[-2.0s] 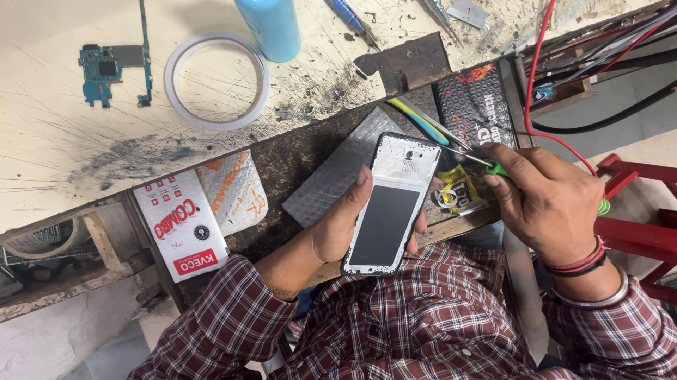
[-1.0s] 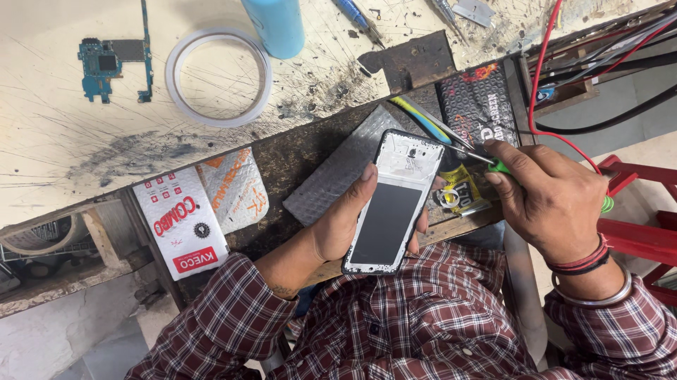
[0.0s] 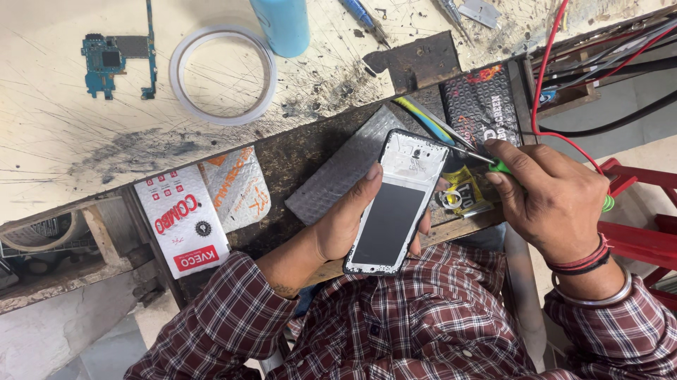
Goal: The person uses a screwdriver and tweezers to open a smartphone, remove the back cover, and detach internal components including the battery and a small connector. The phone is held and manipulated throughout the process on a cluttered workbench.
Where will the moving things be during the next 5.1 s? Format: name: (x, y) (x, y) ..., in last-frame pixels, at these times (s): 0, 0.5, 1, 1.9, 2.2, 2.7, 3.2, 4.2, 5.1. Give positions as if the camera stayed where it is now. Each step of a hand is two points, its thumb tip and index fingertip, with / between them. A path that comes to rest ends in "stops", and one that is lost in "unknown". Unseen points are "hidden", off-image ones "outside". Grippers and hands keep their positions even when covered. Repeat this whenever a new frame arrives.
smartphone body: (397, 203) (396, 205) (397, 205) (399, 206) (401, 206) (402, 207) (403, 207) (403, 214) (393, 222)
green-handled corded screwdriver: (510, 170) (508, 172) (507, 173) (504, 172) (503, 171) (502, 171) (500, 171) (496, 176) (491, 178)
left hand: (371, 165)/(439, 183) (370, 168)/(439, 186) (373, 168)/(441, 188) (377, 167)/(441, 189) (377, 168)/(445, 189) (379, 167)/(446, 191) (383, 168)/(445, 188) (385, 175)/(449, 198) (378, 182)/(437, 206)
right hand: (488, 174)/(494, 144) (486, 176)/(492, 147) (482, 176)/(490, 146) (481, 175)/(488, 144) (480, 174)/(486, 145) (480, 176)/(485, 145) (477, 174)/(483, 145) (476, 181)/(479, 147) (469, 180)/(472, 152)

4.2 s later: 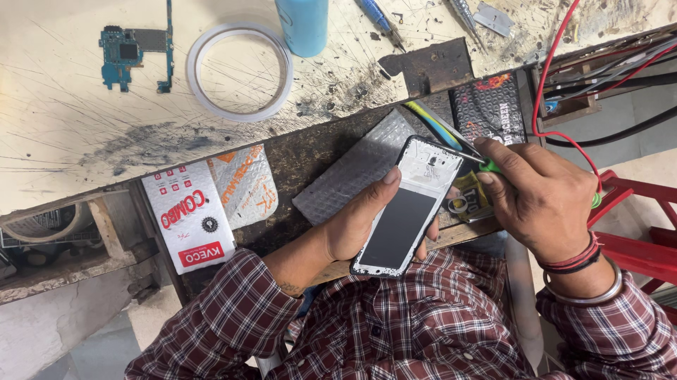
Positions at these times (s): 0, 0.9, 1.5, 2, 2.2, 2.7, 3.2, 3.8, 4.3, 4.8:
smartphone body: (406, 208) (397, 216) (399, 214) (401, 215) (401, 214) (400, 215) (397, 208) (386, 187) (375, 183) (375, 182)
green-handled corded screwdriver: (500, 170) (496, 172) (488, 174) (481, 177) (480, 178) (477, 176) (508, 173) (514, 193) (479, 221) (482, 218)
left hand: (389, 168)/(452, 192) (382, 176)/(441, 200) (381, 172)/(444, 199) (383, 174)/(444, 202) (383, 173)/(443, 202) (383, 174)/(444, 203) (364, 168)/(443, 188) (340, 170)/(418, 139) (334, 218)/(395, 126) (332, 218)/(413, 155)
right hand: (480, 175)/(483, 141) (473, 174)/(476, 145) (470, 180)/(472, 147) (463, 183)/(466, 150) (464, 180)/(465, 150) (461, 179)/(462, 148) (493, 169)/(501, 147) (505, 188)/(509, 173) (465, 221)/(474, 204) (467, 218)/(474, 202)

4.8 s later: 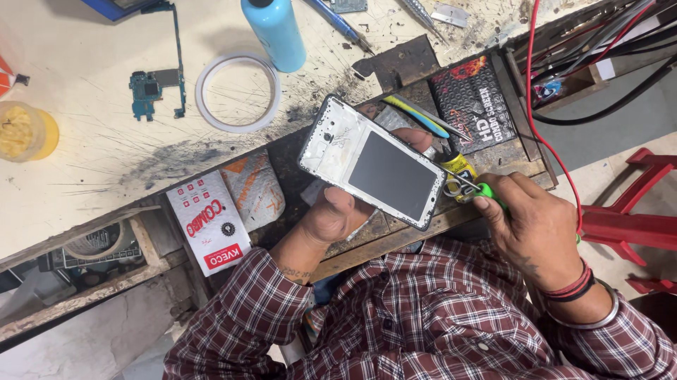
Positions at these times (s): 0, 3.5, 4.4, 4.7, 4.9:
smartphone body: (372, 163) (393, 171) (373, 163) (377, 162) (382, 159)
metal tweezers: (436, 119) hidden (481, 117) (549, 121) (556, 85)
left hand: (333, 198)/(408, 136) (358, 183)/(429, 129) (329, 143)/(407, 128) (332, 139)/(410, 120) (333, 131)/(413, 121)

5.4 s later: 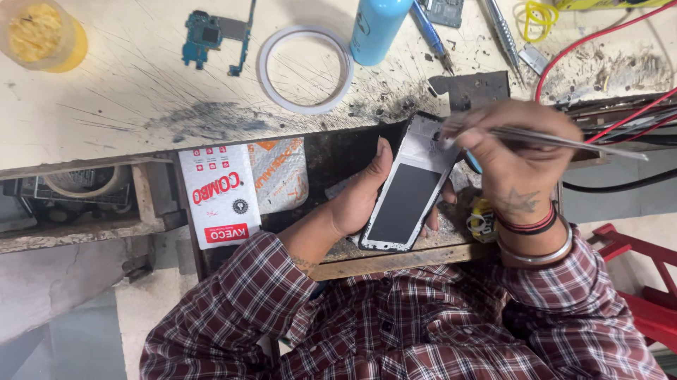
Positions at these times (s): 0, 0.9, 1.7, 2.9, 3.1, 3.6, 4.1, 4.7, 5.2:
smartphone body: (410, 184) (442, 150) (438, 147) (448, 151) (448, 154) (447, 156) (445, 156) (446, 155) (408, 167)
metal tweezers: (545, 139) (564, 144) (532, 162) (488, 169) (476, 178) (467, 184) (465, 184) (459, 185) (441, 199)
left hand: (376, 142)/(447, 164) (415, 169)/(438, 137) (419, 171)/(433, 139) (422, 170)/(441, 135) (421, 176)/(440, 132) (421, 180)/(439, 131) (416, 177)/(436, 137) (413, 177)/(432, 141) (373, 185)/(389, 167)
right hand: (459, 133)/(469, 131) (566, 86)/(580, 46) (463, 154)/(466, 129) (432, 165)/(444, 155) (426, 171)/(431, 162) (419, 176)/(420, 168) (415, 175)/(417, 168) (410, 177)/(415, 171) (401, 200)/(396, 195)

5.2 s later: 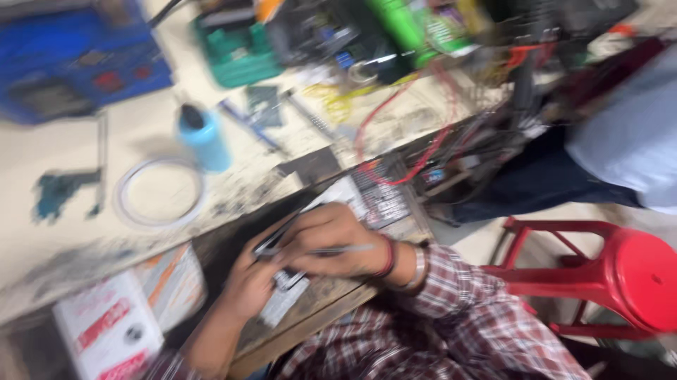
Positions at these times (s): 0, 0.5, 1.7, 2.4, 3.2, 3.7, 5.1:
smartphone body: (309, 230) (297, 222) (295, 221) (294, 219) (295, 216) (283, 219) (316, 204)
metal tweezers: (323, 250) (313, 252) (310, 251) (313, 249) (310, 253) (326, 224) (390, 168)
left hand: (284, 257)/(291, 236) (268, 246)/(273, 216) (266, 241)/(275, 217) (269, 242)/(279, 220) (272, 244)/(283, 222) (270, 244)/(281, 222) (304, 233)/(307, 190)
right hand: (290, 264)/(284, 261) (284, 265)/(278, 262) (283, 266)/(279, 263) (280, 256)/(277, 252) (280, 260)/(277, 258) (300, 229)/(295, 224) (339, 163)/(347, 161)

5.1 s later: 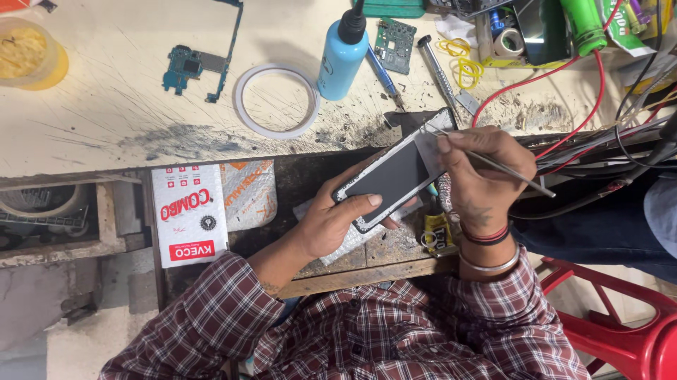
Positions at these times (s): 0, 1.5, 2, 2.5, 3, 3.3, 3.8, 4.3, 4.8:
smartphone body: (397, 173) (396, 173) (396, 173) (398, 172) (398, 171) (398, 172) (399, 165) (433, 166) (442, 208)
metal tweezers: (494, 164) (497, 162) (494, 166) (499, 163) (499, 162) (496, 166) (528, 161) (541, 180) (539, 174)
left hand: (377, 197)/(391, 156) (377, 199)/(392, 155) (375, 198)/(392, 154) (376, 197)/(394, 154) (378, 201)/(390, 154) (380, 201)/(387, 152) (371, 192)/(387, 148) (394, 200)/(390, 150) (384, 194)/(364, 183)
right hand: (439, 141)/(449, 140) (452, 136)/(465, 135) (450, 135)/(461, 135) (459, 131)/(471, 133) (461, 126)/(475, 131) (465, 128)/(478, 134) (503, 117)/(492, 108) (518, 142)/(506, 126) (558, 221)/(532, 205)

